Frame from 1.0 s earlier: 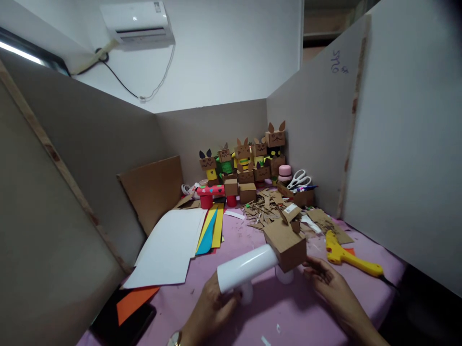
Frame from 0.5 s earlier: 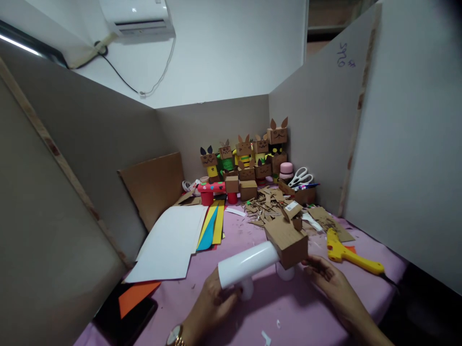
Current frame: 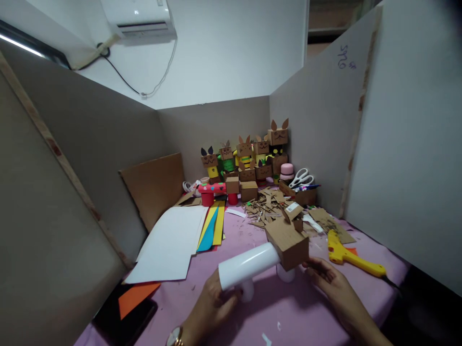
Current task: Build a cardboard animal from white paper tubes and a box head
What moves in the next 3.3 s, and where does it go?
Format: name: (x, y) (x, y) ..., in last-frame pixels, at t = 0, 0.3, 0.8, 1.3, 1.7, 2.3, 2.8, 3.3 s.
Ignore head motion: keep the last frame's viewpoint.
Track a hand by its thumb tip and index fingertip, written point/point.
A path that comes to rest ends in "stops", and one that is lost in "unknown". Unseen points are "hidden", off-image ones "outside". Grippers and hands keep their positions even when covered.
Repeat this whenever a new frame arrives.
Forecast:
left hand: (237, 291)/(244, 287) (237, 291)/(243, 287) (237, 292)/(243, 282) (238, 293)/(243, 283) (237, 292)/(242, 283) (238, 291)/(242, 285) (238, 295)/(247, 288) (213, 301)/(218, 281)
right hand: (307, 266)/(303, 260) (307, 266)/(304, 260) (307, 267)/(304, 261) (307, 267)/(303, 261) (308, 266)/(304, 260) (299, 260)/(293, 214) (292, 262)/(284, 221) (293, 262)/(285, 225)

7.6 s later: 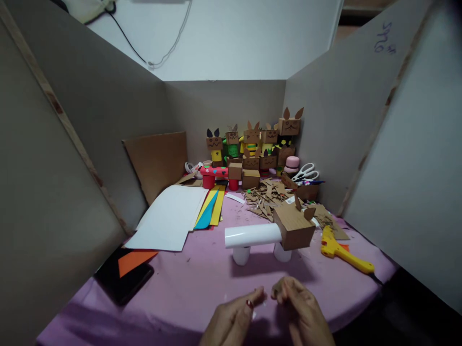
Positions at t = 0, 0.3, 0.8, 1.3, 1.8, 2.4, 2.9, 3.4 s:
left hand: (251, 308)/(260, 286) (240, 320)/(255, 275) (246, 311)/(260, 276) (241, 329)/(256, 270) (266, 312)/(274, 278) (274, 313)/(286, 278) (274, 313)/(277, 273) (227, 282)/(238, 278)
right hand: (286, 280)/(284, 301) (259, 298)/(258, 316) (271, 331)/outside (279, 331)/(271, 321) (273, 315)/(283, 345) (282, 300)/(288, 330) (280, 325)/(274, 318) (299, 294)/(302, 288)

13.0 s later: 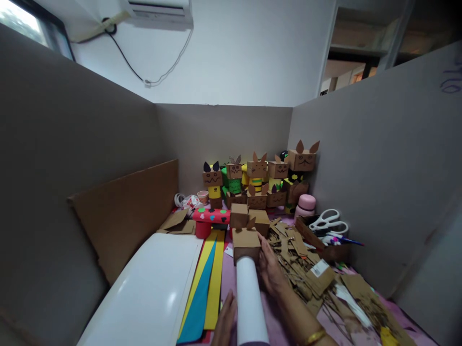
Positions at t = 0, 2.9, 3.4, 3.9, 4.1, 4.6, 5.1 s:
bundle of black yarn: hidden (330, 198) (351, 253) outside outside outside outside
right hand: (265, 240)/(257, 231) (339, 187)/(333, 186) unknown

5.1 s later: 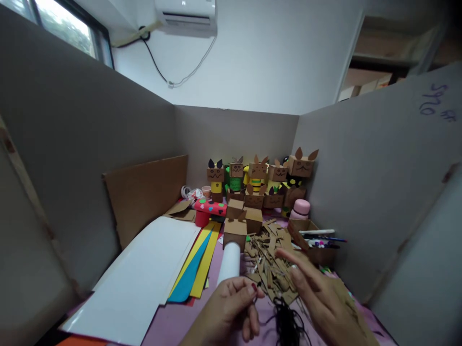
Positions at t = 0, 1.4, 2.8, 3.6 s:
bundle of black yarn: (288, 324) (271, 292) (246, 258) (243, 264)
left hand: (260, 280)/(261, 297) (260, 262)/(258, 269) (244, 250)/(244, 258) (242, 251)/(235, 253)
right hand: (289, 271)/(276, 252) (270, 251)/(266, 262) (248, 265)/(243, 281) (248, 278)/(247, 295)

